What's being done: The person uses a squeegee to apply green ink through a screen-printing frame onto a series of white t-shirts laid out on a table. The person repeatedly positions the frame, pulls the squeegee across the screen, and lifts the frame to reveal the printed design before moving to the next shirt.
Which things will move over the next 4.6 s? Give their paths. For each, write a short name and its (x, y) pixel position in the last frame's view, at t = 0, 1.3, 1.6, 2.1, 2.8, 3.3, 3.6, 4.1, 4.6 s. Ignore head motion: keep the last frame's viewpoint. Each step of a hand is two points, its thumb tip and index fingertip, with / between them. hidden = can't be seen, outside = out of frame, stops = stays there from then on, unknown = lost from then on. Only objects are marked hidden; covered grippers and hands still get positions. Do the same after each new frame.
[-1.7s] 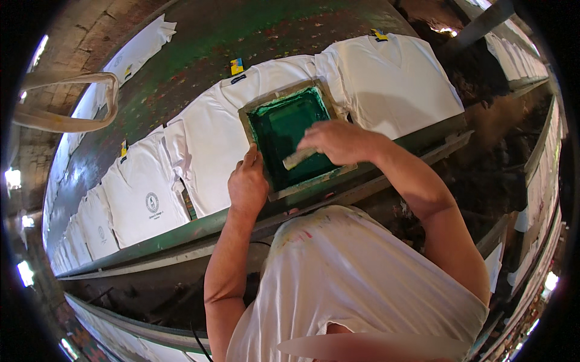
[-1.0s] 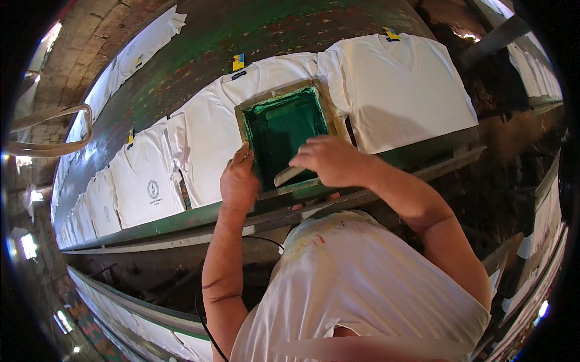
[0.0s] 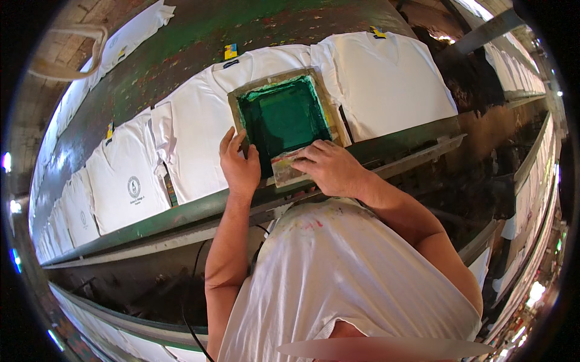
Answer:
wooden screen-printing frame with green mesh: (286, 122) (408, 94) (436, 101) (419, 95) stops
paint-stained squeegee: (294, 169) (421, 139) (446, 138) (433, 130) (431, 130) (431, 129) (438, 123) (424, 92) (431, 109)
left hand: (248, 149)/(244, 132) (380, 112)/(381, 100) (422, 114)/(426, 103) (403, 111)/(406, 103) (400, 113)/(402, 104) (397, 114)/(398, 105) (400, 111)/(397, 98) stops
right hand: (310, 175)/(295, 163) (440, 117)/(437, 104) (463, 120)/(460, 112) (445, 110)/(442, 101) (442, 113)/(439, 100) (444, 111)/(443, 98) (444, 136)/(441, 122) (435, 94)/(426, 87) (442, 114)/(432, 105)

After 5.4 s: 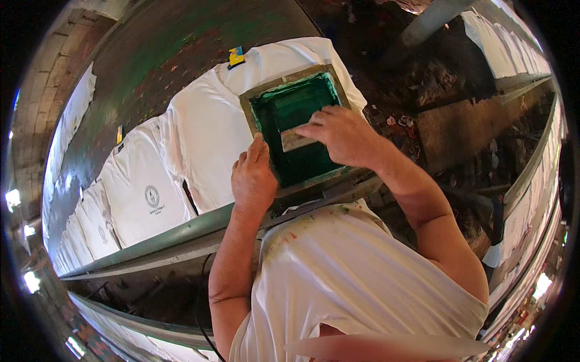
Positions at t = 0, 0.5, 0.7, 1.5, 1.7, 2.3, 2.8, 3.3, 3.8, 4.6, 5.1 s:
wooden screen-printing frame with green mesh: (302, 129) (301, 127) (304, 127) (299, 120) (301, 121) (297, 119) (192, 213) (171, 257) (171, 263) (181, 264) (177, 265)
paint-stained squeegee: (301, 138) (310, 163) (295, 110) (314, 174) (318, 172) (316, 174) (217, 268) (205, 302) (202, 304) (210, 307) (210, 306)
left hand: (262, 162)/(264, 145) (265, 152)/(263, 142) (266, 151)/(262, 141) (267, 151)/(263, 134) (267, 157)/(271, 144) (255, 151)/(249, 136) (171, 251)/(156, 239) (167, 290)/(150, 283) (167, 294)/(150, 286) (173, 301)/(156, 294) (175, 304)/(159, 297)
right hand: (323, 138)/(303, 131) (331, 161)/(315, 153) (314, 106)/(298, 100) (328, 180)/(317, 159) (353, 126)/(356, 105) (373, 133)/(360, 99) (264, 252)/(238, 195) (233, 287)/(195, 242) (227, 283)/(189, 244) (230, 278)/(195, 243) (211, 270)/(187, 245)

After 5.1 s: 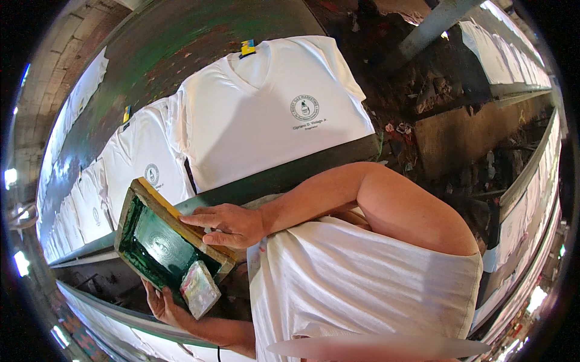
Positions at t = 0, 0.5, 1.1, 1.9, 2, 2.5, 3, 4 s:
wooden screen-printing frame with green mesh: (169, 243) (152, 261) (145, 275) (137, 290) (136, 296) (162, 343) outside outside
paint-stained squeegee: (199, 290) (182, 300) (177, 289) (157, 282) (153, 285) (163, 324) (207, 359) outside
left hand: (164, 287)/(147, 279) (155, 301)/(141, 295) (165, 300)/(154, 298) (163, 304)/(155, 310) (162, 308)/(155, 317) (186, 347)/(184, 358) outside (366, 337)/(363, 349)
right hand: (205, 243)/(183, 218) (178, 265)/(152, 239) (156, 255)/(140, 246) (120, 262)/(113, 258) (118, 267)/(111, 266) (135, 322)/(136, 324) outside outside

